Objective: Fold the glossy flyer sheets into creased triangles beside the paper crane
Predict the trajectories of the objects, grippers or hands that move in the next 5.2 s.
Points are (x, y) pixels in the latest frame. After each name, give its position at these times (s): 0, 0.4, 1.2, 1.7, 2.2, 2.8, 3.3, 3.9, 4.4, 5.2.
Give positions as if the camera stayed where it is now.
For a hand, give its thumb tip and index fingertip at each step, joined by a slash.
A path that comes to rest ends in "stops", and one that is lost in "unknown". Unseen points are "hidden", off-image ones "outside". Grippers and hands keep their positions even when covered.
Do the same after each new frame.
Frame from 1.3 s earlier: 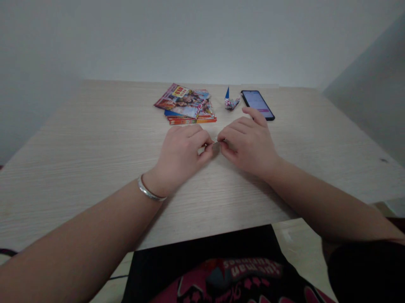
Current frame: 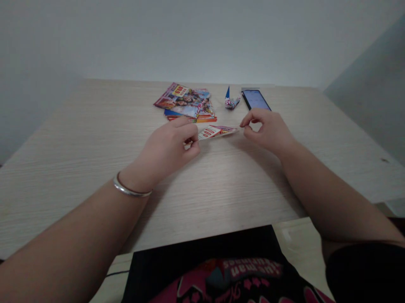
glossy printed flyer sheet: (214, 132) (212, 142) (217, 143) (218, 139) (214, 145) (215, 143) (213, 145) (207, 148) (210, 154) (212, 143)
left hand: (193, 142)/(192, 147) (196, 145)/(198, 146) (194, 150)/(193, 152) (189, 150)/(188, 151) (197, 145)/(205, 141) (202, 153)/(207, 145) (201, 153)/(207, 141) (198, 150)/(207, 140) (201, 148)/(207, 132) (191, 149)/(189, 152)
right hand: (243, 128)/(241, 129) (221, 140)/(218, 142) (229, 135)/(232, 137) (235, 130)/(240, 132) (228, 148)/(226, 149) (224, 149)/(218, 133) (226, 151)/(225, 139) (223, 159)/(217, 156) (229, 157)/(229, 159) (234, 152)/(230, 150)

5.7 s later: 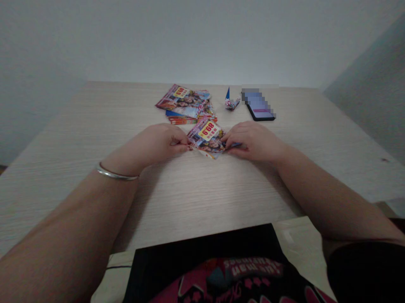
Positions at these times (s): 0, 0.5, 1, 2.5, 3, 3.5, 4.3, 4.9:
glossy printed flyer sheet: (208, 139) (208, 135) (206, 137) (213, 140) (212, 137) (215, 136) stops
left hand: (189, 147)/(187, 149) (189, 142)/(183, 147) (191, 144)/(181, 138) (196, 155)/(201, 151) (197, 162)/(201, 154) (200, 164)/(205, 152) (204, 170)/(212, 150) (205, 169)/(212, 150)
right hand: (228, 151)/(225, 149) (225, 139)/(227, 138) (216, 145)/(222, 130) (228, 160)/(218, 150) (219, 162)/(214, 158) (224, 152)/(226, 156) (228, 143)/(230, 144) (225, 141)/(225, 140)

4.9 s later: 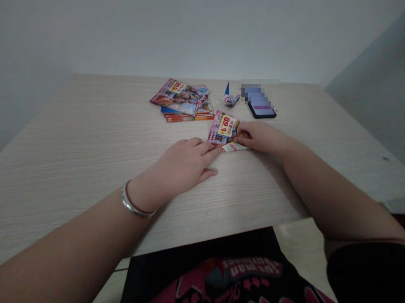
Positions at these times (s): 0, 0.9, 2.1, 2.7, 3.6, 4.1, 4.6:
left hand: (215, 171)/(221, 150) (212, 181)/(222, 155) (210, 177)/(218, 155) (207, 167)/(213, 165) (209, 172)/(215, 160) (213, 167)/(215, 162) (202, 154)/(204, 156)
right hand: (233, 140)/(233, 139) (226, 148)/(233, 150) (226, 147)/(232, 150) (227, 160)/(222, 163) (223, 150)/(229, 151) stops

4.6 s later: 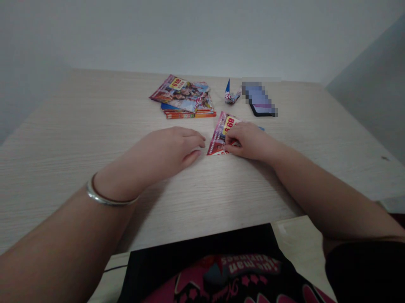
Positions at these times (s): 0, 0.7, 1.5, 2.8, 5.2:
left hand: (200, 150)/(202, 153) (213, 174)/(216, 156) (216, 174)/(217, 153) (220, 170)/(223, 150) (210, 162)/(208, 162)
right hand: (222, 148)/(229, 149) (226, 135)/(230, 133) (231, 132)/(230, 127) (231, 134)/(236, 135) (251, 137)/(249, 136)

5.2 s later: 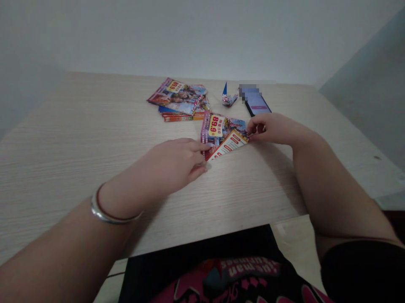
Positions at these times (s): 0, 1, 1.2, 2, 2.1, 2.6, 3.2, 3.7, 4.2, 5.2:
glossy printed flyer sheet: (223, 136) (215, 133) (214, 132) (222, 136) (222, 137) (221, 137) (219, 142) (219, 149) (224, 148) (220, 139)
left hand: (209, 165)/(206, 165) (212, 142)/(204, 150) (212, 143)/(206, 149) (206, 146)/(198, 156) (205, 147)/(197, 155) (203, 146)/(196, 153) (199, 148)/(203, 148) (202, 160)/(202, 162) (205, 161)/(196, 162) (197, 142)/(203, 143)
right hand: (249, 139)/(247, 138) (221, 143)/(217, 144) (221, 146)/(217, 146) (242, 138)/(241, 138) (243, 138)/(243, 138) (248, 136)/(248, 135) (223, 142)/(227, 143) (216, 149)/(223, 150) (228, 142)/(237, 143) (239, 134)/(240, 134)

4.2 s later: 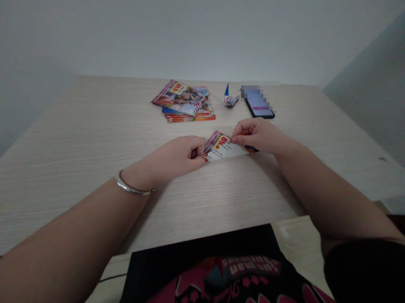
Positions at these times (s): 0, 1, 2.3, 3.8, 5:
glossy printed flyer sheet: (223, 147) (219, 139) (215, 140) (211, 150) (206, 143)
left hand: (205, 159)/(196, 160) (197, 141)/(203, 142) (205, 156)/(211, 148) (200, 147)/(207, 142) (197, 141)/(194, 143)
right hand: (226, 141)/(235, 142) (237, 134)/(238, 134) (225, 160)/(218, 126) (226, 158)/(219, 147) (225, 147)/(219, 144)

